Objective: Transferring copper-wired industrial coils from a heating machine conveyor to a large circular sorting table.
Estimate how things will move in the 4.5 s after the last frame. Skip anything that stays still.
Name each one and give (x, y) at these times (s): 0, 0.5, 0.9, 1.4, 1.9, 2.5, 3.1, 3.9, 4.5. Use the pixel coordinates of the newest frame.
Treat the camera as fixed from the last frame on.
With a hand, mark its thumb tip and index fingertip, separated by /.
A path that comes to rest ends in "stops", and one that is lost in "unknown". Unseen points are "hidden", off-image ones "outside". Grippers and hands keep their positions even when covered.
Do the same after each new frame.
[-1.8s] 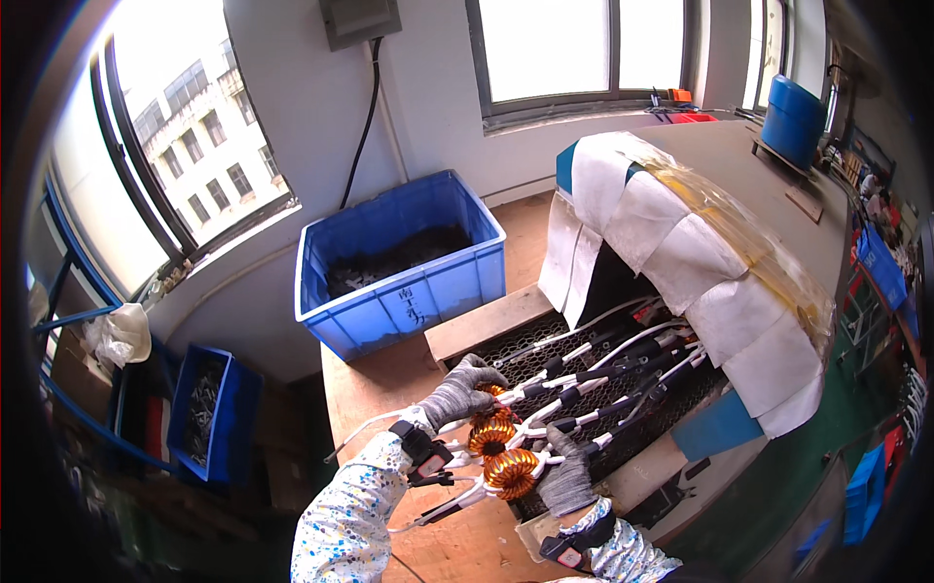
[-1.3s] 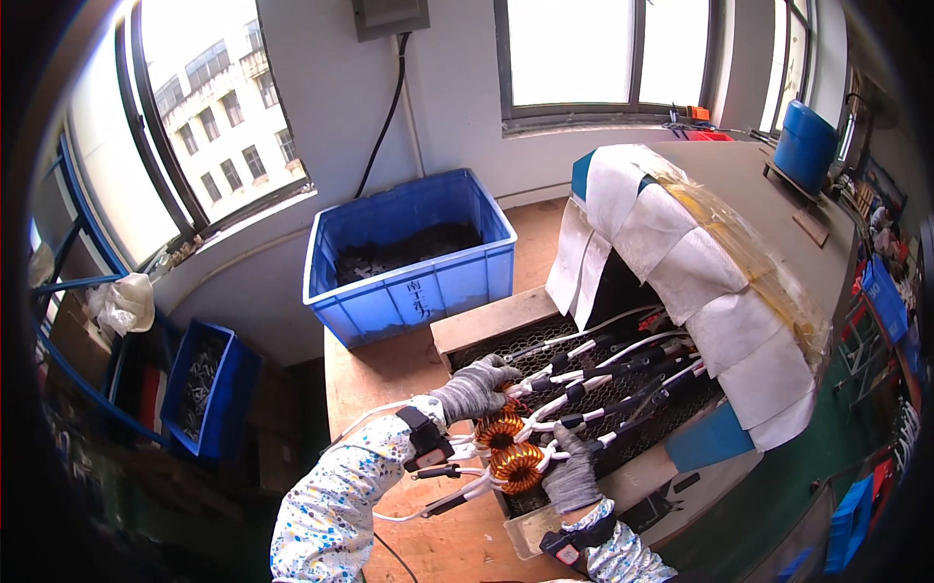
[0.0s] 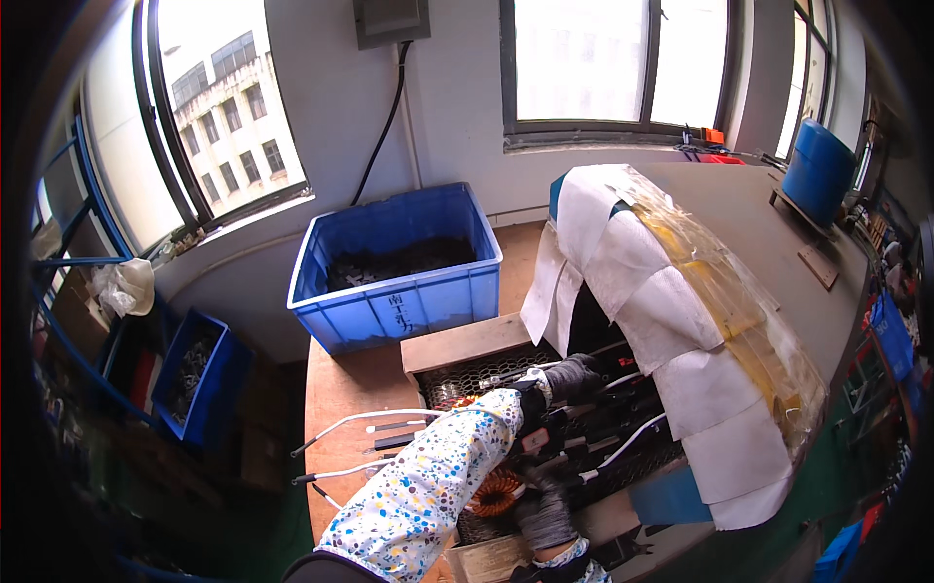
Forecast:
triple copper coil assembly with white leads: (489, 459) (490, 455) (496, 453) (501, 443) (511, 436) (511, 436) hidden hidden hidden
left hand: (603, 377)/(606, 377) (591, 382)/(601, 374) (603, 372)/(601, 369) (428, 430)/(447, 410) outside/(384, 576) outside outside (823, 504)/(821, 505) (849, 417)/(849, 415)
right hand: (528, 473)/(525, 460) (531, 475)/(523, 460) (536, 476)/(530, 462) (555, 482)/(563, 461) (495, 548)/(515, 516) outside outside (779, 553)/(779, 549) (845, 428)/(843, 423)

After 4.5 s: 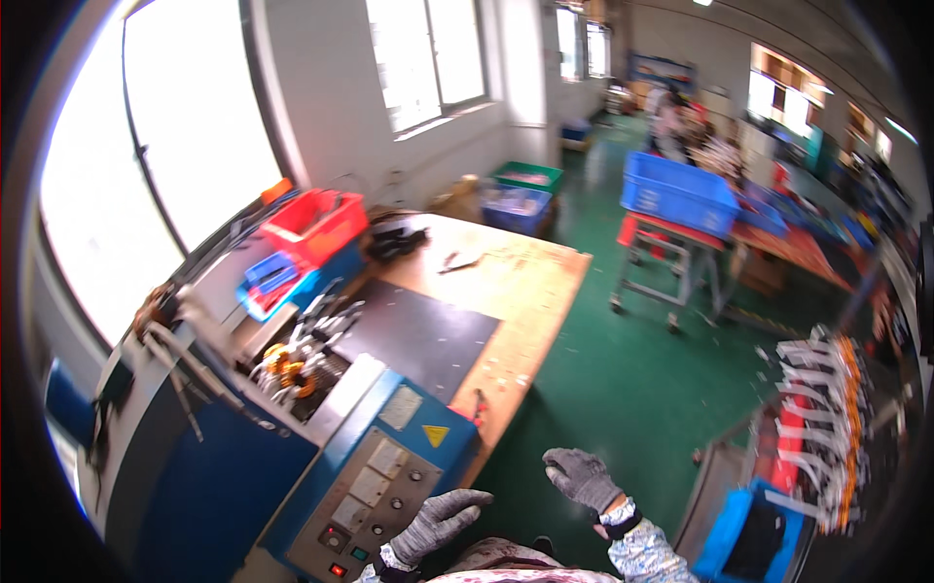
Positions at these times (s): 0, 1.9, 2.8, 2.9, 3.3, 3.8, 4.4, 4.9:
triple copper coil assembly with white leads: (289, 375) (330, 276) (719, 519) (737, 541) (817, 552) (814, 565) (823, 554) (817, 554)
left hand: (475, 511)/(485, 498) (336, 358)/(356, 351) (634, 500)/(644, 509) (654, 514)/(656, 523) (795, 521)/(794, 523) (779, 548)/(780, 547) (787, 542)/(784, 545) (778, 542)/(774, 542)
right hand: (545, 474)/(544, 462) (402, 229)/(407, 236) (785, 553)/(788, 542) (812, 564)/(807, 557) unknown

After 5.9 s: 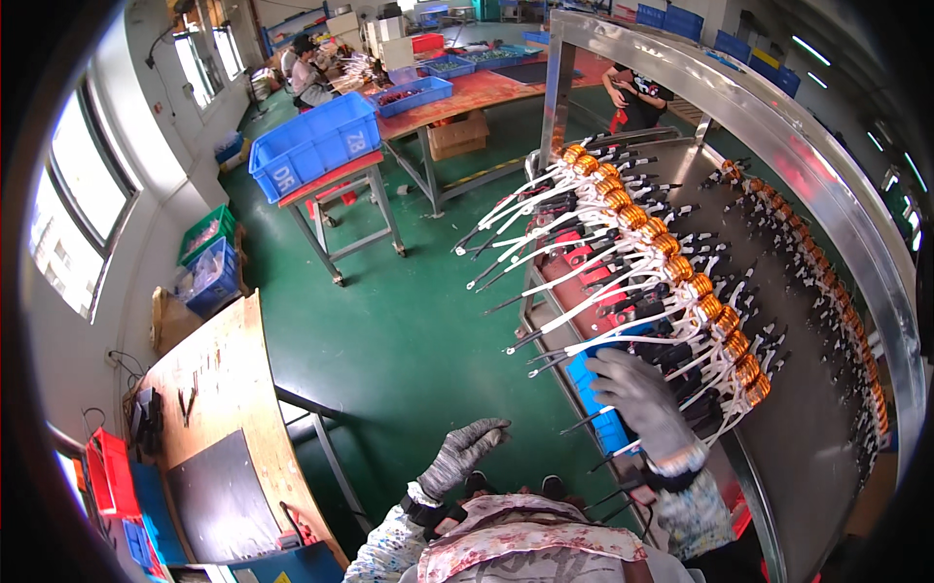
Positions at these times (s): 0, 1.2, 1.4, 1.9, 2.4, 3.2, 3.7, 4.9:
left hand: (498, 440)/(505, 427) (540, 398)/(542, 416) (535, 402)/(536, 415) (409, 463)/(416, 470) (319, 521)/(331, 519) outside (235, 582)/(242, 581) outside
right hand: (624, 370)/(607, 362) (559, 392)/(556, 388) (544, 404)/(539, 404) (461, 437)/(463, 441) (305, 496)/(309, 489) outside (252, 577)/(247, 577) outside

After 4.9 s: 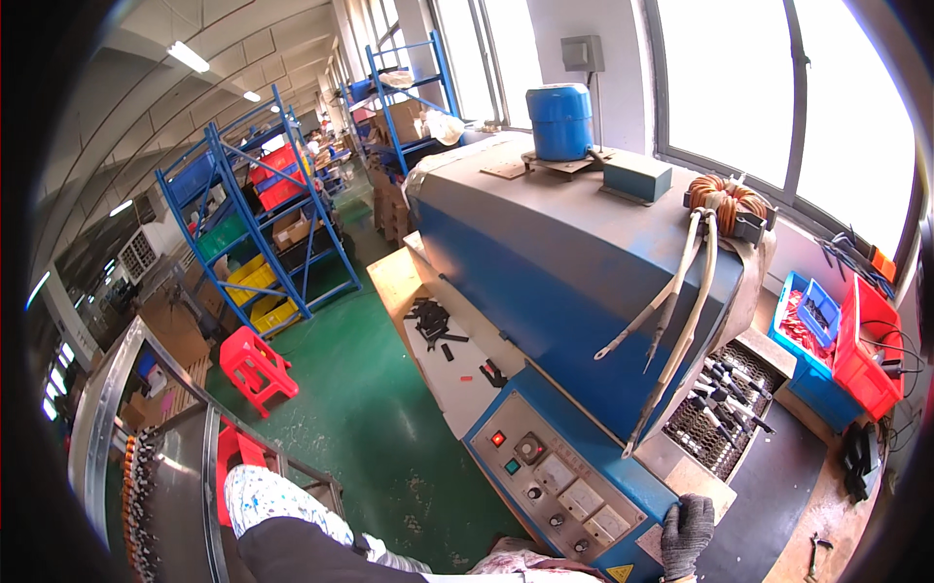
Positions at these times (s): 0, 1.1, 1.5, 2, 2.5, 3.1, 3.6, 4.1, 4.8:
triple copper coil assembly with white leads: (708, 391) (708, 391) (708, 391) (708, 391) (708, 391) (716, 371) (719, 375) (722, 380) (737, 384)
left hand: (469, 561)/(465, 560) (585, 532)/(588, 528) (673, 454)/(686, 453) (667, 455)/(678, 453) (667, 447)/(675, 444) (652, 405)/(674, 417) (666, 414)/(679, 417) (665, 419)/(680, 424) (661, 451)/(669, 452)
right hand: (676, 510)/(684, 504) (666, 509)/(675, 501) (667, 511)/(674, 502) (725, 495)/(727, 492) (706, 454)/(720, 436) (758, 394)/(759, 383) (769, 401)/(761, 395) (771, 407)/(764, 401) (769, 412)/(769, 404)

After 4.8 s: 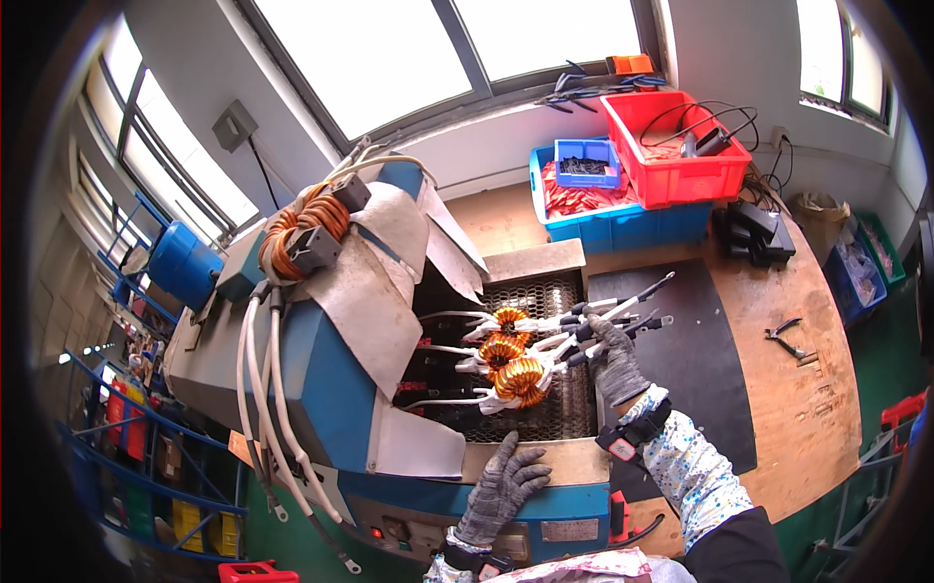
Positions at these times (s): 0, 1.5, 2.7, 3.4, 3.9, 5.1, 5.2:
triple copper coil assembly with white leads: (505, 351) (546, 318) hidden hidden hidden hidden hidden
left hand: (495, 456)/(516, 436) (483, 467)/(500, 447) outside unknown
right hand: (589, 320)/(585, 309) (643, 307)/(632, 308) unknown

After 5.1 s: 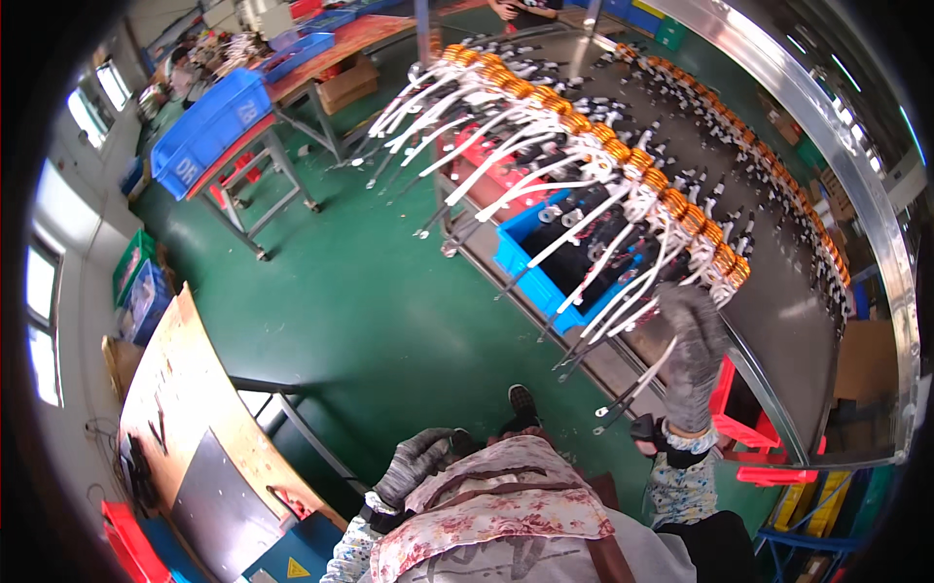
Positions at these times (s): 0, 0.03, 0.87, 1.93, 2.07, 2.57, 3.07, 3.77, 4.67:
left hand: (441, 444)/(447, 434) (437, 446)/(443, 434) (296, 508)/(296, 490) outside outside outside outside stops
right hand: (684, 310)/(670, 298) (662, 316)/(646, 307) (328, 498)/(319, 484) outside outside outside outside stops

